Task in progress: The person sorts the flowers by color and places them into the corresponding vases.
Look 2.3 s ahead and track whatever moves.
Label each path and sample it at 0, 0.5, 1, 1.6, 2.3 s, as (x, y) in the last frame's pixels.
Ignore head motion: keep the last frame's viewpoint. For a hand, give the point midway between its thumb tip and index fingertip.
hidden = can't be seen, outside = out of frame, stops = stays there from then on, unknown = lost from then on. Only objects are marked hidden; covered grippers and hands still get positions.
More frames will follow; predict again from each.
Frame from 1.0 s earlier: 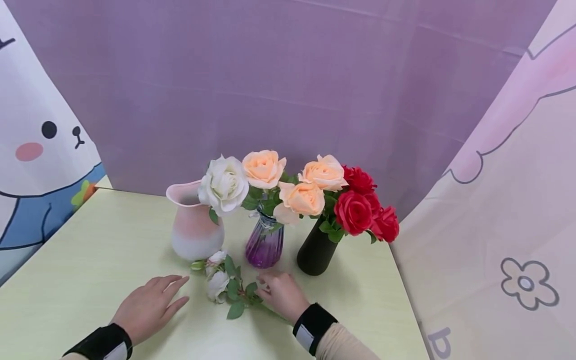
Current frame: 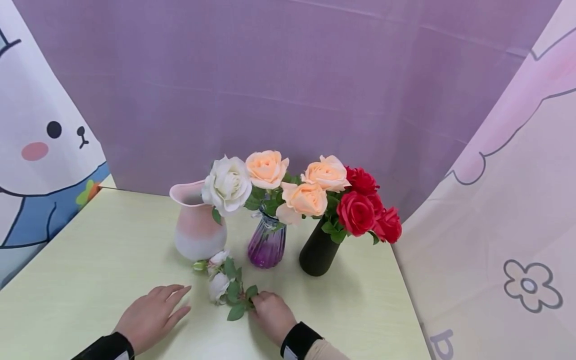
white rose sprig with two blooms and a bud: (228, 289) (227, 290) (223, 291) (223, 263) (269, 214)

